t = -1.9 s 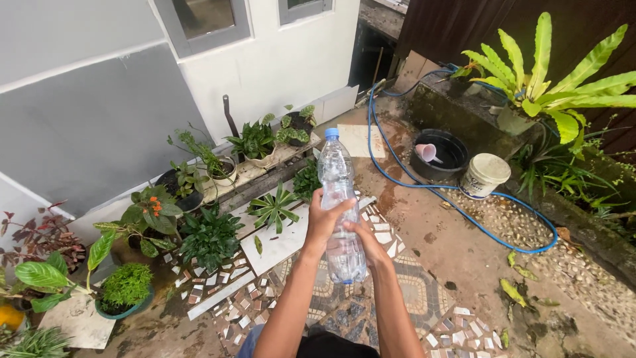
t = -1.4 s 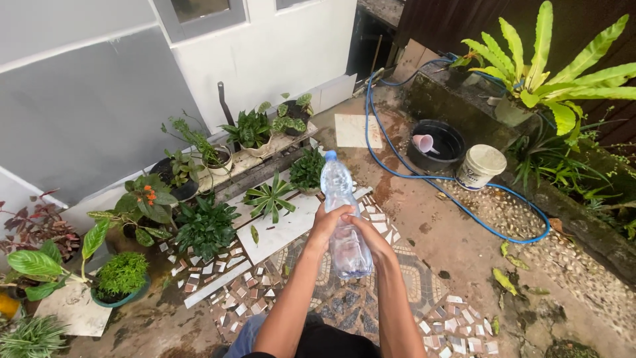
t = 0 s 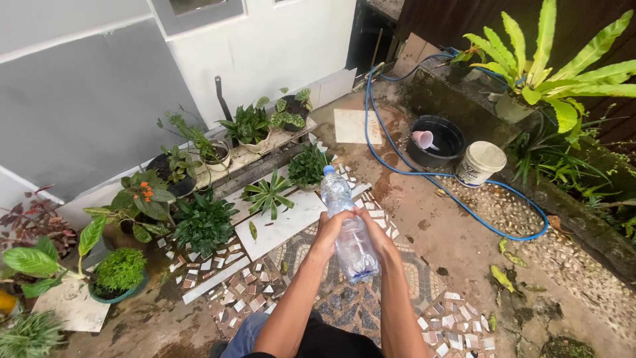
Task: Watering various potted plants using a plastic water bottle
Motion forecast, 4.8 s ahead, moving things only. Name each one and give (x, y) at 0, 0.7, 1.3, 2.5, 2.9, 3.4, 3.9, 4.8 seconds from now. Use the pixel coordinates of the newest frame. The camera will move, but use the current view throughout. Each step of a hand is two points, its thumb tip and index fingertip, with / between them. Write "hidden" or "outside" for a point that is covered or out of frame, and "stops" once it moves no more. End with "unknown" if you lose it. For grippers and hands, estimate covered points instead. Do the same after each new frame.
clear plastic water bottle with blue cap: (347, 226) (348, 229) (355, 233) (347, 235) (356, 239) (352, 242) (340, 237) (346, 237)
left hand: (358, 214)/(342, 217) (360, 216)/(343, 216) (368, 218)/(353, 218) (360, 217)/(344, 221) (377, 221)/(356, 223) (365, 226)/(344, 226) (351, 220)/(332, 227) (353, 222)/(332, 225)
right hand: (349, 202)/(349, 216) (354, 202)/(342, 217) (357, 205)/(351, 220) (349, 208)/(343, 220) (362, 211)/(355, 223) (352, 211)/(346, 224) (339, 204)/(335, 217) (344, 210)/(340, 223)

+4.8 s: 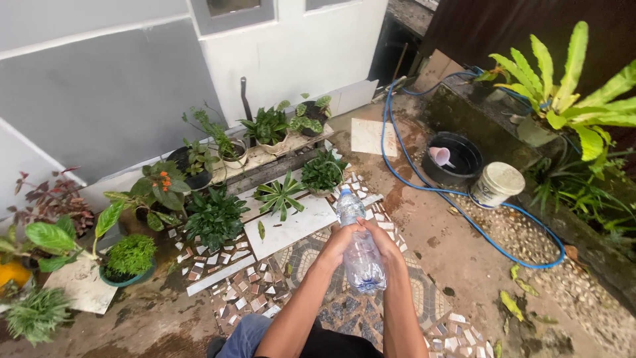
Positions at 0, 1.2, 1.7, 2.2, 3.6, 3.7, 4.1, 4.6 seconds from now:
clear plastic water bottle with blue cap: (358, 243) (357, 240) (362, 243) (372, 250) (356, 239) (357, 238) (355, 236) (350, 236)
left hand: (367, 228)/(344, 229) (373, 226)/(347, 226) (373, 230)/(350, 230) (387, 236)/(360, 235) (374, 223)/(348, 224) (376, 223)/(349, 224) (367, 221)/(343, 224) (363, 219)/(339, 222)
right hand: (358, 216)/(352, 228) (352, 219)/(350, 228) (360, 220)/(357, 228) (372, 226)/(366, 235) (353, 213)/(360, 222) (357, 213)/(360, 221) (355, 212)/(359, 220) (352, 212)/(355, 220)

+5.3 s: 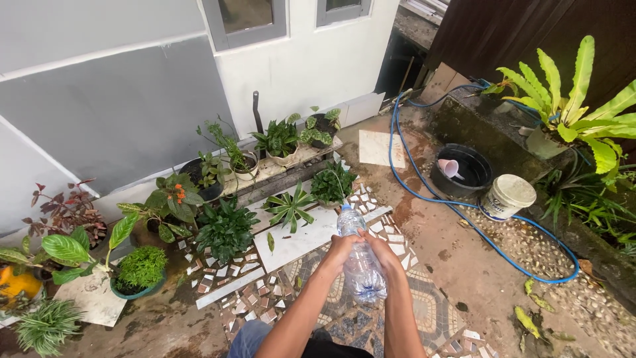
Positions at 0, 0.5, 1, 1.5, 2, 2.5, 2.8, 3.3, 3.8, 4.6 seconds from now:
clear plastic water bottle with blue cap: (359, 255) (360, 255) (368, 258) (380, 266) (382, 269) (384, 272) (385, 271) (379, 270) stops
left hand: (367, 239)/(346, 240) (368, 240)/(347, 240) (377, 245)/(355, 243) (398, 253)/(371, 250) (389, 253)/(365, 253) (392, 255)/(368, 255) (402, 256)/(374, 255) (387, 255)/(363, 254) (388, 255)/(364, 253) (383, 254)/(356, 252)
right hand: (361, 228)/(362, 240) (362, 229)/(363, 240) (369, 232)/(372, 244) (382, 239)/(383, 253) (379, 243)/(381, 257) (387, 245)/(385, 256) (387, 244)/(385, 255) (381, 244)/(380, 257) (381, 247)/(379, 261) (376, 248)/(374, 260)

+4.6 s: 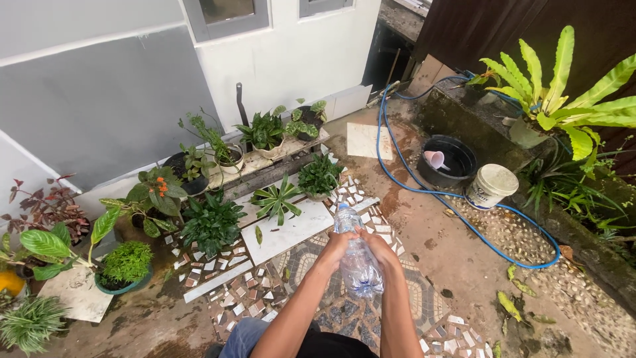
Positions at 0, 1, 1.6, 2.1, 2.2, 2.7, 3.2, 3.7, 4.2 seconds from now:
clear plastic water bottle with blue cap: (356, 252) (355, 251) (353, 251) (349, 225) (348, 212) (346, 185) (336, 180) (304, 173) (295, 156)
left hand: (362, 236)/(337, 236) (355, 236)/(340, 234) (353, 235)/(336, 234) (356, 217)/(348, 210) (353, 210)/(344, 196) (362, 202)/(336, 170) (363, 203)/(332, 167) (313, 161)/(292, 159) (303, 138)/(296, 144)
right hand: (353, 229)/(352, 241) (355, 228)/(353, 239) (352, 228)/(352, 238) (347, 208)/(349, 200) (355, 210)/(352, 194) (368, 186)/(345, 189) (352, 163)/(335, 180) (323, 177)/(311, 186) (301, 153)/(298, 164)

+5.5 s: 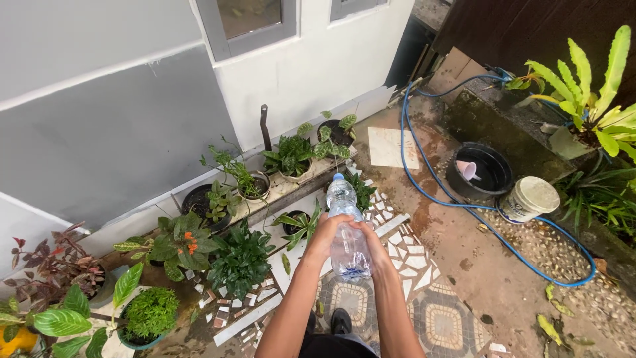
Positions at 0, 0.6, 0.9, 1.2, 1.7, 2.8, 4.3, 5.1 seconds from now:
left hand: (346, 219)/(338, 219) (359, 217)/(351, 219) (359, 214)/(347, 217) (362, 216)/(350, 217) (367, 216)/(353, 218) (362, 217)/(350, 218) (362, 215)/(352, 216) (362, 213)/(349, 211)

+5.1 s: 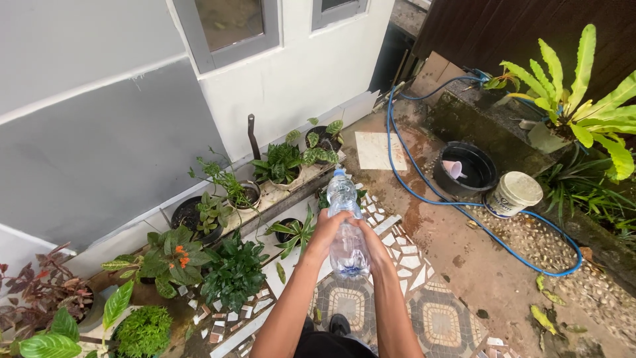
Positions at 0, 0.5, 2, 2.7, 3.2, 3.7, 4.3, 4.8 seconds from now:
clear plastic water bottle with blue cap: (346, 226) (363, 202) (581, 237) (616, 190) (602, 176) outside outside outside
left hand: (352, 214)/(340, 213) (380, 212)/(357, 183) (600, 254)/(584, 229) (633, 197)/(619, 185) outside/(624, 168) outside outside outside
right hand: (353, 218)/(346, 224) (364, 219)/(372, 197) (573, 253)/(587, 236) (615, 194)/(614, 189) (596, 175)/(583, 180) outside/(635, 165) outside outside

